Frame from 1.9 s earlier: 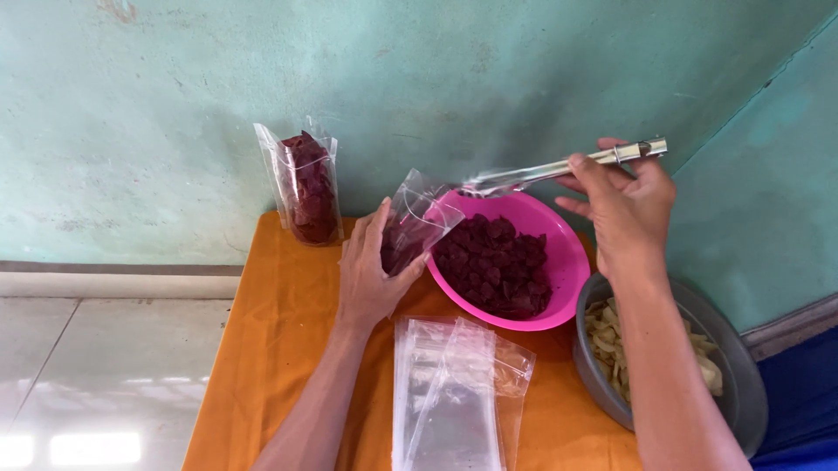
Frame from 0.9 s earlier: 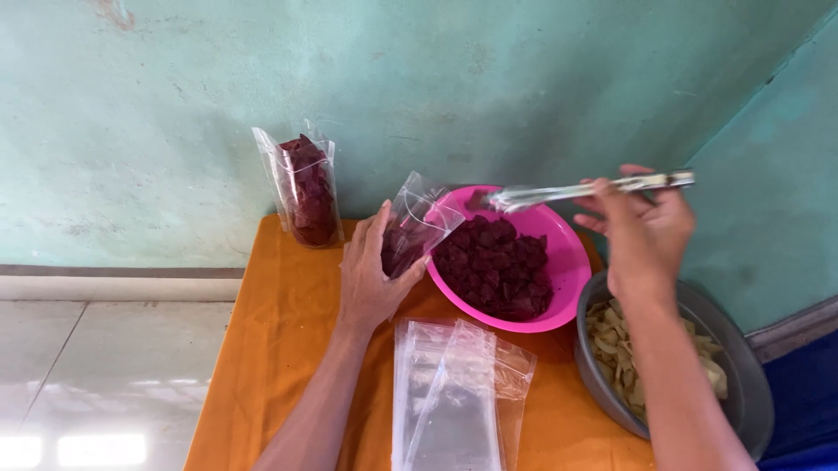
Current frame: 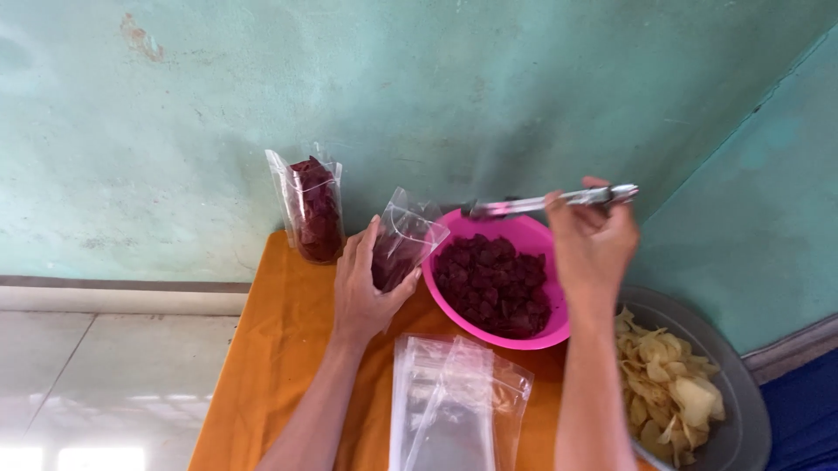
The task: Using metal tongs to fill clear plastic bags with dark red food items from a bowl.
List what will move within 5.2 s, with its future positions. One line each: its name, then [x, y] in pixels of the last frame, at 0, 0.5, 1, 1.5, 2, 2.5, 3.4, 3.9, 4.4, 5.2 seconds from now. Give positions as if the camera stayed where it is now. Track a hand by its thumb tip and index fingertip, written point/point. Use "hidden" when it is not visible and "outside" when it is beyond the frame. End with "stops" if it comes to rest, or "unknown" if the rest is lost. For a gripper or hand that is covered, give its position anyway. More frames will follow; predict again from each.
metal tongs: [550, 201] [533, 240] [548, 238] [518, 241] [514, 231] [553, 238] [574, 236] [543, 237] [564, 239] [530, 245]
clear plastic bag partly filled with dark red chips: [403, 242] [407, 246] [409, 251] [416, 259] [409, 257] [392, 247] [410, 253] [421, 259] [405, 247] [410, 251]
left hand: [421, 271]/[379, 216] [419, 277]/[381, 217] [418, 281]/[381, 221] [422, 286]/[384, 219] [423, 288]/[386, 223] [403, 280]/[348, 225] [423, 292]/[382, 228] [428, 295]/[396, 232] [417, 283]/[382, 228] [420, 285]/[388, 231]
right hand: [550, 199]/[590, 182] [526, 236]/[552, 223] [550, 232]/[577, 222] [540, 231]/[563, 220] [535, 234]/[559, 219] [547, 234]/[586, 221] [584, 230]/[617, 224] [572, 234]/[589, 228] [576, 232]/[611, 227] [532, 241]/[557, 233]

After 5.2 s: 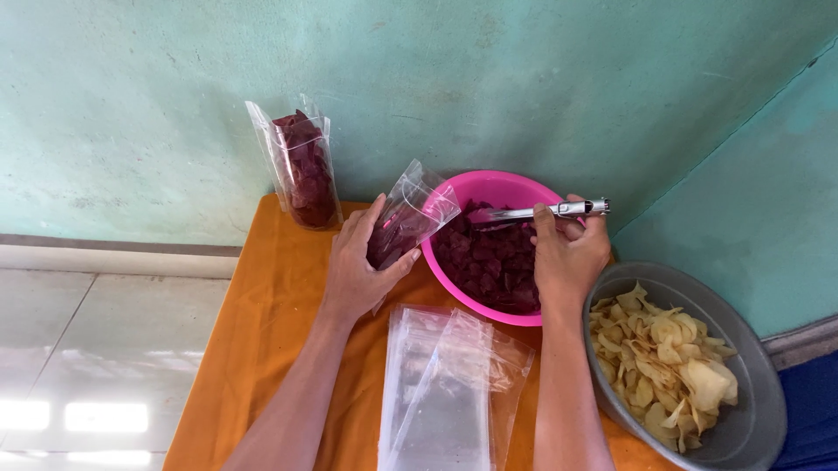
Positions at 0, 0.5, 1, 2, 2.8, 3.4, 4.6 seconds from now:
metal tongs: [538, 213] [535, 213] [569, 203] [593, 203] [571, 212] [571, 213] [534, 189]
right hand: [541, 209]/[569, 201] [539, 209]/[567, 200] [595, 203]/[620, 198] [599, 196]/[639, 191] [570, 204]/[603, 200] [572, 201]/[597, 201] [555, 186]/[582, 168]

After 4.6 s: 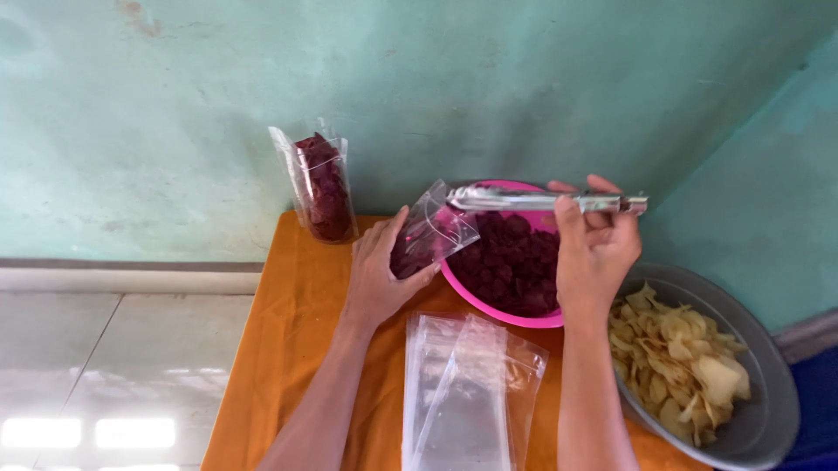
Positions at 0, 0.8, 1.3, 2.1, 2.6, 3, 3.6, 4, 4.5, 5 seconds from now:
metal tongs: [547, 201] [603, 217] [621, 172] [613, 190] [574, 205] [630, 185] [520, 200] [522, 204] [596, 222] [574, 240]
clear plastic bag partly filled with dark red chips: [428, 234] [428, 231] [434, 233] [437, 236] [435, 235] [435, 235] [431, 239] [434, 242] [422, 234] [410, 230]
left hand: [439, 270]/[406, 208] [443, 266]/[408, 207] [448, 272]/[407, 209] [449, 271]/[413, 209] [447, 270]/[410, 208] [447, 269]/[408, 207] [442, 269]/[413, 207] [445, 270]/[417, 208] [441, 267]/[397, 202] [431, 257]/[375, 199]
right hand: [568, 199]/[592, 182] [595, 217]/[621, 196] [651, 163]/[671, 144] [613, 189]/[643, 165] [568, 206]/[584, 189] [647, 178]/[670, 164] [522, 211]/[540, 179] [530, 213]/[551, 175] [599, 221]/[626, 201] [553, 255]/[585, 241]

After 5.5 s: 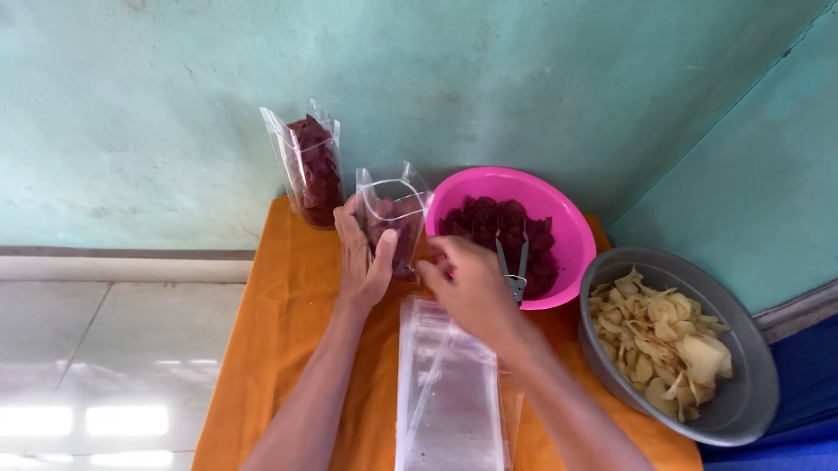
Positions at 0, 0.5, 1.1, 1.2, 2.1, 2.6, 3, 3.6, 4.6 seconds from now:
clear plastic bag partly filled with dark red chips: [392, 221] [367, 231] [379, 229] [381, 227] [377, 226] [368, 224] [379, 229] [388, 228] [373, 192]
empty clear plastic bag: [465, 390] [465, 390] [465, 390] [465, 390] [465, 390] [465, 390] [483, 391] [453, 377] [440, 364]
left hand: [397, 230]/[371, 194] [328, 240]/[337, 244] [352, 250]/[353, 252] [348, 248]/[354, 255] [348, 251]/[354, 253] [340, 249]/[347, 251] [351, 254]/[353, 256] [356, 257]/[361, 257] [334, 221]/[342, 228]
right hand: [420, 269]/[423, 247] [407, 240]/[395, 244] [400, 249]/[396, 254] [414, 247]/[408, 249] [426, 270]/[426, 268] [414, 271]/[418, 285] [493, 346]/[479, 331] [459, 387]/[445, 367] [403, 239]/[396, 240]

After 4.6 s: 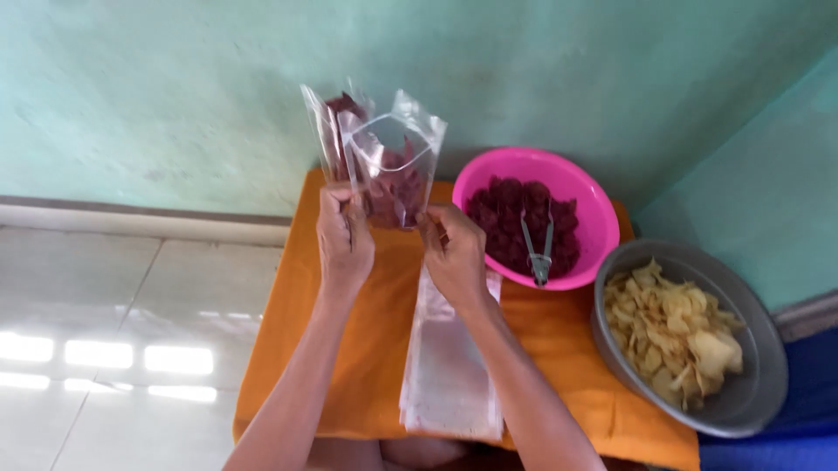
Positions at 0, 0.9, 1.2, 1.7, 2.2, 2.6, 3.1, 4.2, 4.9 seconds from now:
clear plastic bag partly filled with dark red chips: [394, 166] [395, 194] [390, 195] [393, 197] [388, 191] [380, 190] [400, 179] [385, 192] [369, 178]
left hand: [355, 193]/[362, 200] [361, 209]/[361, 199] [349, 203]/[351, 203] [354, 203]/[363, 207] [352, 206]/[360, 212] [344, 209]/[352, 222] [355, 207]/[359, 202] [355, 216]/[356, 214] [402, 192]/[330, 152]

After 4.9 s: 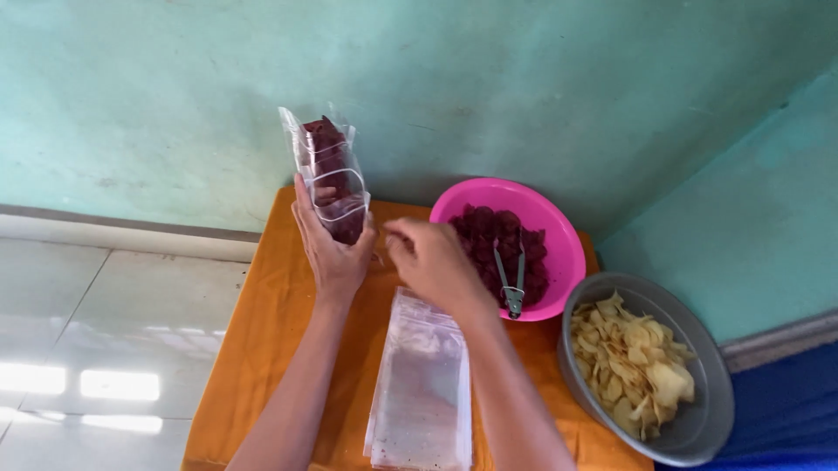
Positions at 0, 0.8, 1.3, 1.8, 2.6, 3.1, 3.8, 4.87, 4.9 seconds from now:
metal tongs: [511, 279] [499, 279] [608, 235] [610, 237] [562, 194] [493, 188] [607, 208] [597, 225] [594, 226]
clear plastic bag partly filled with dark red chips: [339, 203] [413, 237] [415, 237] stops
left hand: [373, 219]/[299, 175] [430, 273]/[406, 212] [427, 274]/[404, 206] [434, 274]/[408, 208] [436, 280]/[409, 208] [434, 276]/[407, 208] stops
right hand: [393, 243]/[382, 238] [506, 270]/[487, 260] [624, 220]/[626, 236] [604, 226]/[619, 246] [581, 173]/[593, 193] [482, 185]/[493, 170] [607, 201]/[623, 200] [602, 210]/[609, 226] [601, 210]/[607, 226]

